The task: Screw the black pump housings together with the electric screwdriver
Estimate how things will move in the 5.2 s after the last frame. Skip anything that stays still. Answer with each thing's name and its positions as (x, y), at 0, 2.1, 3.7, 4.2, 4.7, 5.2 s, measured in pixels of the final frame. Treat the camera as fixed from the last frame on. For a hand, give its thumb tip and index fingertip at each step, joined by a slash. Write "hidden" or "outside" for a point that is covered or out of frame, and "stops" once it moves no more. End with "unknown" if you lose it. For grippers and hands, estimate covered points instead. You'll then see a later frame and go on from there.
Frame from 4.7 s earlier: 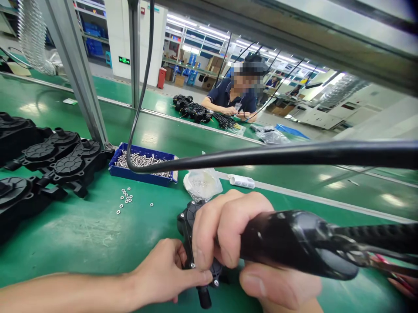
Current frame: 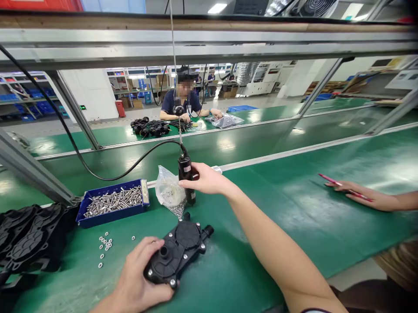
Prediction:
black pump housing: (178, 250) hidden hidden (154, 251) (153, 258) (153, 256)
small label sticker: hidden hidden (211, 162) (184, 246) (176, 264) (175, 263)
right hand: (180, 184)/(182, 177) (212, 170)/(212, 167) (208, 161)/(212, 163) (185, 238)/(195, 244) (176, 255)/(186, 263) (174, 254)/(184, 264)

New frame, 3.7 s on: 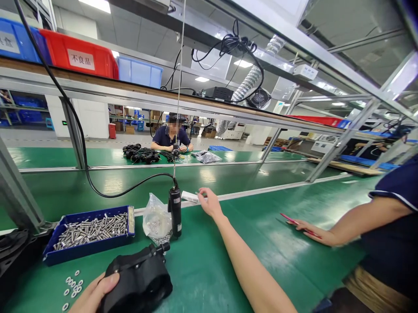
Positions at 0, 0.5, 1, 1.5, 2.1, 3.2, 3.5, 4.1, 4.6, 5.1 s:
black pump housing: hidden (136, 293) (135, 302) (135, 300) (135, 299) (135, 300) (135, 299) (135, 299) (135, 300) (139, 297)
small label sticker: (198, 194) (173, 282) (162, 306) (161, 306) (161, 303) (163, 303) (161, 304) (160, 304) (160, 303) (166, 299)
right hand: (196, 193)/(199, 194) (175, 271)/(184, 279) (164, 294)/(172, 305) (161, 293)/(170, 306) (161, 290)/(169, 305) (160, 291)/(172, 304) (159, 290)/(171, 303) (159, 291)/(170, 303) (160, 292)/(170, 305) (160, 303)/(173, 245)

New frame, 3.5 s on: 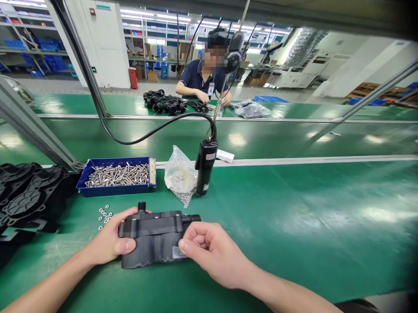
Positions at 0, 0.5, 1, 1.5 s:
small label sticker: (178, 252) (178, 251) (177, 251) (183, 244)
right hand: (177, 242)/(188, 252) (177, 242)/(188, 252) (178, 243)/(188, 254) (177, 246)/(193, 200)

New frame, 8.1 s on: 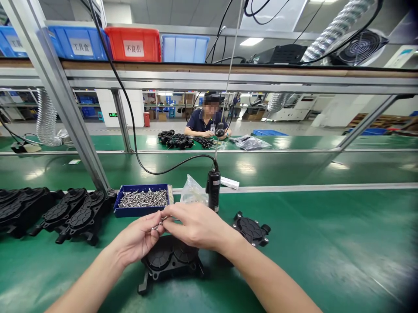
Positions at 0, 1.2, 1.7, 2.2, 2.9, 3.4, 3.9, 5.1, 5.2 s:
handful of silver screws: hidden (143, 226) hidden hidden (136, 232) (138, 225) hidden (123, 247) (123, 247)
right hand: (167, 224)/(171, 225) (184, 222)/(182, 220) (175, 230)/(174, 235) (158, 244)/(164, 232) (141, 228)/(148, 223) (156, 232)/(158, 236) (153, 236)/(153, 231) (176, 261)/(174, 262) (176, 260)/(174, 262)

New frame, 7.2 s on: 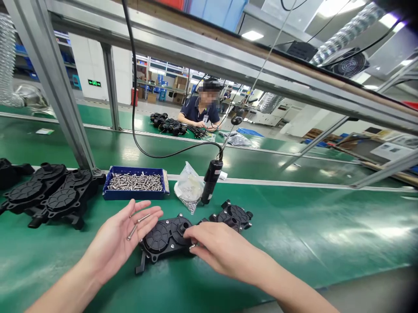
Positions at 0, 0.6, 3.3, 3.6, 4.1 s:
left hand: (138, 201)/(147, 202) (133, 200)/(147, 202) (64, 196)/(65, 190) (73, 201)/(77, 197) (86, 192)/(90, 182)
right hand: (194, 249)/(189, 242) (129, 245)/(129, 248) (142, 194)/(145, 189) (143, 193)/(140, 192) (122, 174)/(123, 172)

